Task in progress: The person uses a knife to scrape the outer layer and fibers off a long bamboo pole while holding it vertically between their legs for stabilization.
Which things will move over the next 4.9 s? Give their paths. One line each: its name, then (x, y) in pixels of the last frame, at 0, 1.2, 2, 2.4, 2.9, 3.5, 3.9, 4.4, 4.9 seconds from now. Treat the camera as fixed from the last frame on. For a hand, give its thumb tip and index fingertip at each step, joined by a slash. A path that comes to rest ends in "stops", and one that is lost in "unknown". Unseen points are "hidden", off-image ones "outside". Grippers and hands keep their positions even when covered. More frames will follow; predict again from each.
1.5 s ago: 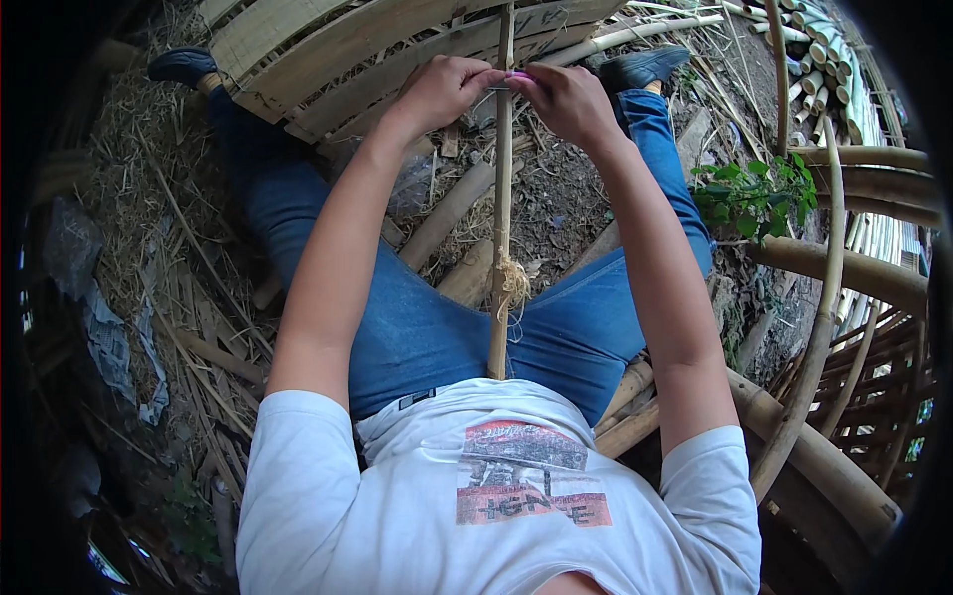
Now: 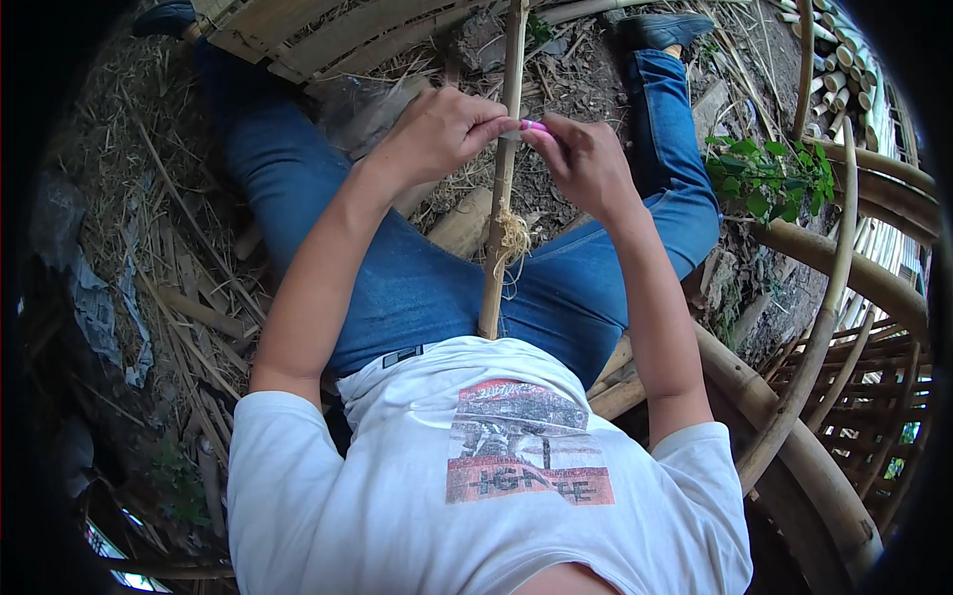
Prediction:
knife with pink handle: (521, 129) (537, 19) (527, 87) (519, 126) (534, 12) (537, 28) (536, 38) (520, 138) (527, 103)
left hand: (510, 121)/(503, 121) (533, 14)/(527, 18) (518, 79)/(507, 80) (512, 117)/(500, 121) (538, 5)/(527, 16) (535, 21)/(528, 26) (531, 31)/(522, 40) (514, 129)/(500, 131) (513, 94)/(500, 97)
right hand: (524, 130)/(536, 132) (543, 23)/(552, 25) (527, 87)/(537, 81) (525, 124)/(538, 118) (546, 10)/(556, 12) (545, 27)/(566, 37) (544, 36)/(552, 36) (523, 141)/(541, 142) (536, 99)/(539, 104)

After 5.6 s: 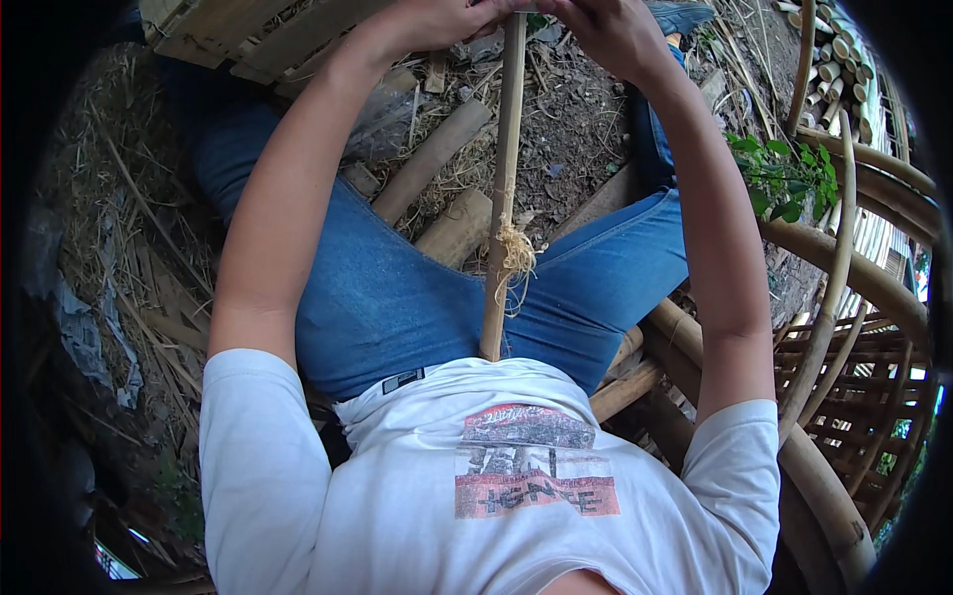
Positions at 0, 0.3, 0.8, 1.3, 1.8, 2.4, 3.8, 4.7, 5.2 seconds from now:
knife with pink handle: (533, 4) (527, 18) (528, 28) (524, 99) (520, 163) (516, 9) (515, 63) outside (497, 9)
left hand: (528, 2)/(521, 17) (521, 12)/(519, 26) (521, 26)/(514, 39) (514, 97)/(503, 102) (509, 149)/(492, 145) (518, 1)/(492, 7) (516, 53)/(491, 53) outside outside/(466, 5)
right hand: outside/(552, 2) (540, 10)/(543, 10) (540, 23)/(543, 24) (529, 98)/(532, 93) (524, 159)/(534, 171) (529, 8)/(524, 22) (520, 62)/(513, 63) (527, 1)/(523, 18) (510, 7)/(499, 13)

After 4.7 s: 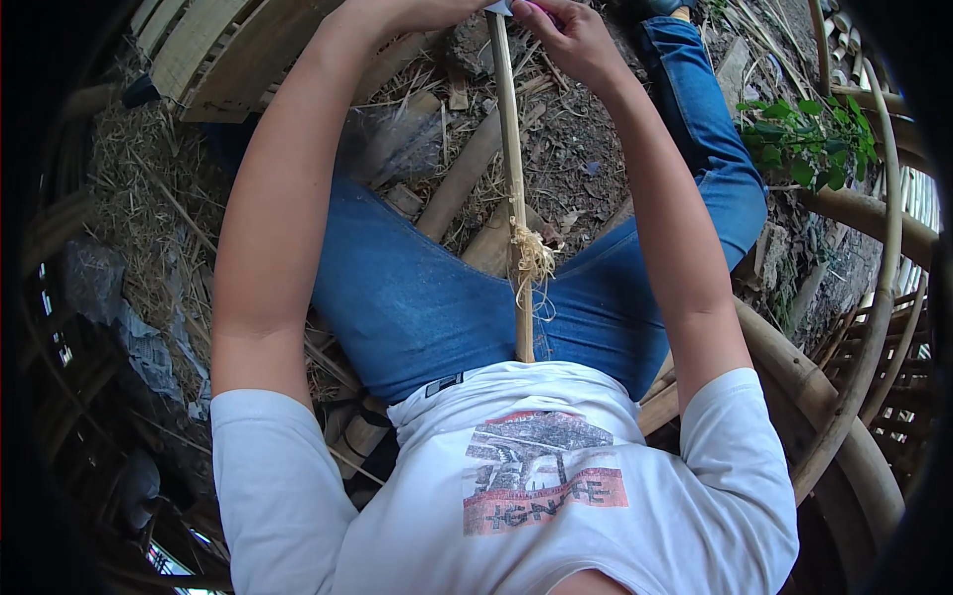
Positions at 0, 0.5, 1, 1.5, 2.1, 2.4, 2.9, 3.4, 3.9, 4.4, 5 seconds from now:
knife with pink handle: (506, 7) (492, 20) (509, 44) (511, 66) (561, 181) (654, 127) (588, 25) (519, 25) (521, 21) (520, 15) (520, 24)
long bamboo strip with a tuft of shavings: (515, 178) (515, 178) (515, 178) (515, 178) (515, 178) (493, 157) (501, 165) (509, 169) (509, 196) stops
left hand: outside/(490, 5) (485, 10)/(463, 23) (500, 31)/(473, 50) (499, 57)/(477, 66) (443, 87)/(472, 107) (499, 103)/(531, 121) (514, 94)/(525, 118) (522, 90)/(525, 104) (495, 5)/(478, 25) (503, 3)/(509, 16) (503, 14)/(507, 29)
right hand: (519, 6)/(524, 23) (502, 16)/(498, 23) (512, 42)/(517, 49) (516, 68)/(520, 65) (577, 188)/(589, 208) (674, 141)/(659, 176) (614, 32)/(616, 47) (536, 16)/(547, 10) (521, 13)/(542, 9) (531, 5)/(553, 7) (528, 16)/(558, 25)

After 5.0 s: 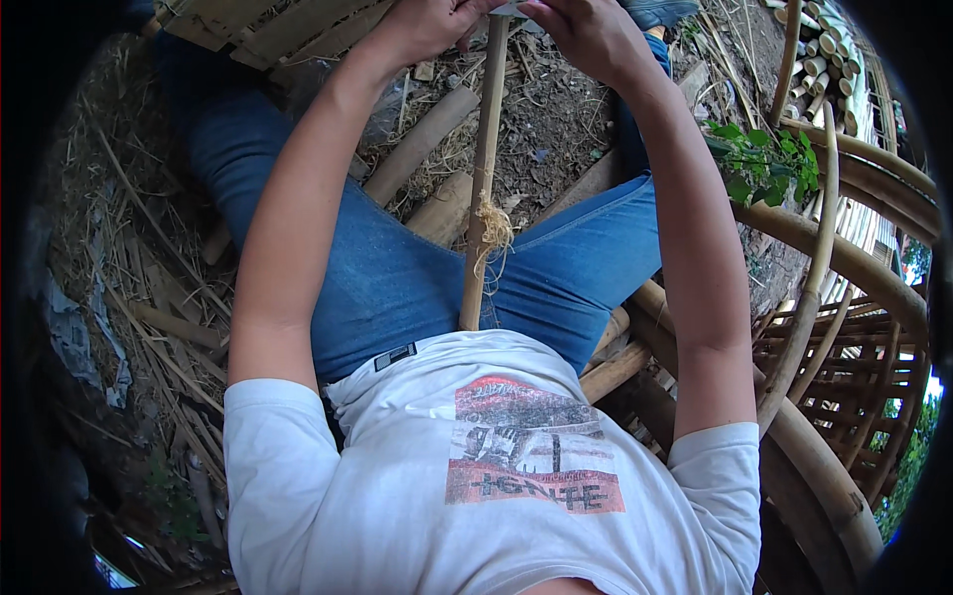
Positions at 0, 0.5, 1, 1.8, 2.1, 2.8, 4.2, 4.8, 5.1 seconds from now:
knife with pink handle: (514, 9) (505, 26) (499, 63) (498, 139) (496, 121) (516, 11) (492, 138) (514, 6) (515, 8)
left hand: outside/(496, 10) (497, 11)/(493, 31) (485, 53)/(481, 64) (484, 125)/(472, 127) (487, 100)/(468, 92) (505, 3)/(497, 12) (479, 127)/(463, 122) outside/(502, 5) outside/(501, 4)
right hand: (528, 3)/(550, 17) (524, 22)/(549, 41) (510, 62)/(515, 58) (500, 141)/(528, 149) (503, 121)/(530, 130) (527, 9)/(549, 21) (496, 139)/(514, 141) (524, 0)/(542, 12) (525, 4)/(543, 14)

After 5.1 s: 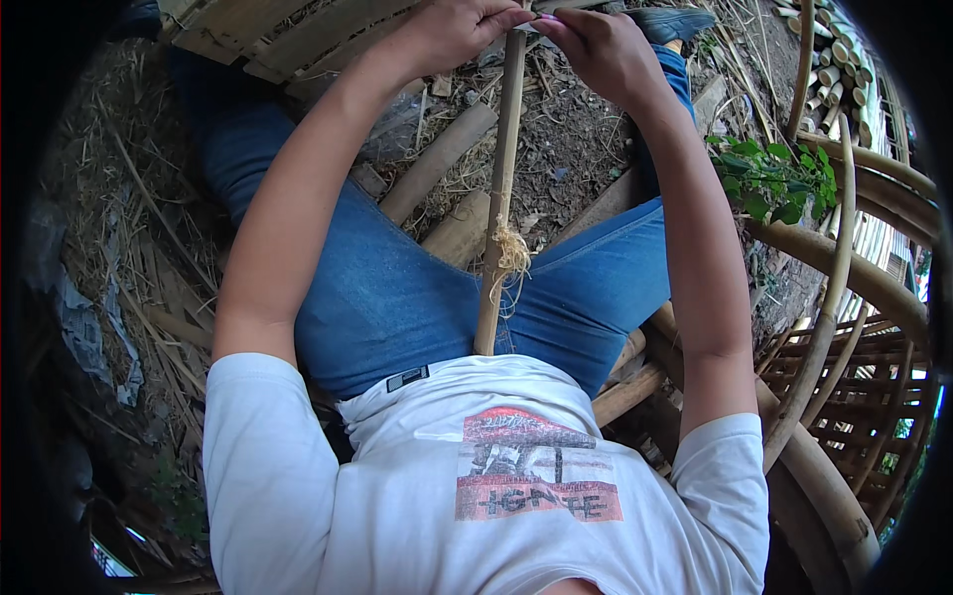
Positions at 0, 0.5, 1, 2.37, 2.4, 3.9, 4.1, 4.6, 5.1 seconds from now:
knife with pink handle: (533, 24) (532, 36) (523, 96) (534, 20) (534, 20) (535, 37) (536, 14) (534, 26) (522, 76)
left hand: (525, 14)/(518, 19) (527, 28)/(527, 33) (513, 90)/(508, 90) (526, 9)/(525, 25) (525, 12)/(525, 27) (534, 26)/(522, 40) (535, 2)/(521, 17) (524, 18)/(519, 29) (519, 64)/(488, 91)
right hand: (542, 20)/(562, 29) (542, 36)/(552, 42) (524, 95)/(530, 92) (547, 15)/(564, 27) (546, 18)/(564, 29) (540, 37)/(553, 40) (550, 10)/(566, 21) (543, 26)/(570, 45) (525, 74)/(529, 70)

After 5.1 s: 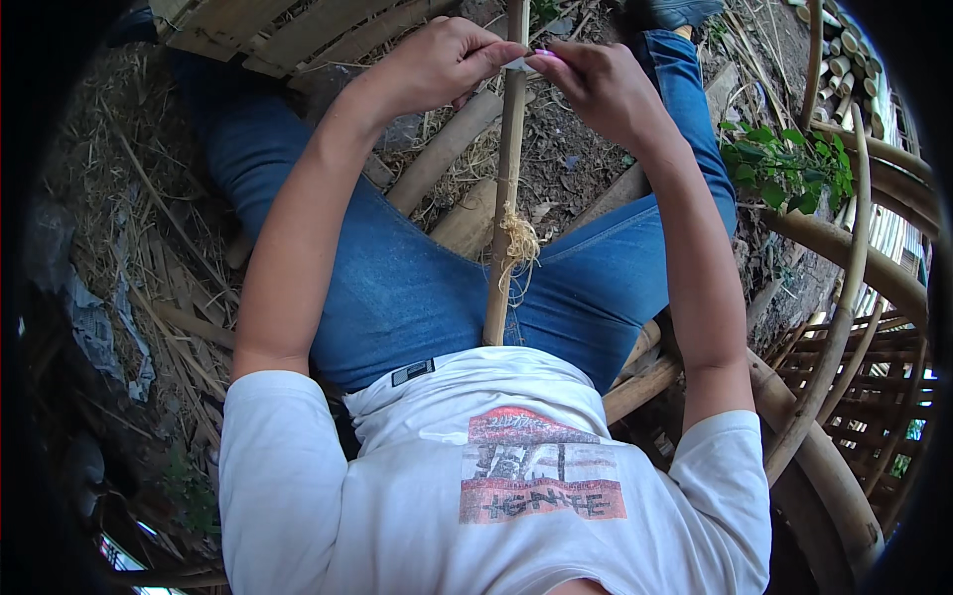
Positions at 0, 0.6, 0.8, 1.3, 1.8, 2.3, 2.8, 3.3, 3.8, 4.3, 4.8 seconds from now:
knife with pink handle: (529, 61) (525, 154) (532, 148) outside (541, 27) (532, 111) (528, 151) (528, 12) (532, 34) (527, 119) (527, 144)
left hand: (525, 48)/(494, 77) (513, 140)/(507, 146) (514, 128)/(506, 139) outside/(521, 3) (524, 18)/(507, 36) (521, 101)/(516, 103) (511, 143)/(510, 143) (516, 2)/(512, 13) (525, 25)/(517, 44) (515, 110)/(515, 111) (512, 139)/(511, 139)
right hand: (531, 58)/(536, 55) (529, 152)/(549, 159) (537, 138)/(553, 156) outside/(566, 5) (550, 25)/(566, 35) (537, 111)/(559, 116) (531, 152)/(560, 159) (539, 9)/(551, 3) (537, 32)/(546, 29) (533, 115)/(556, 120) (531, 144)/(554, 150)

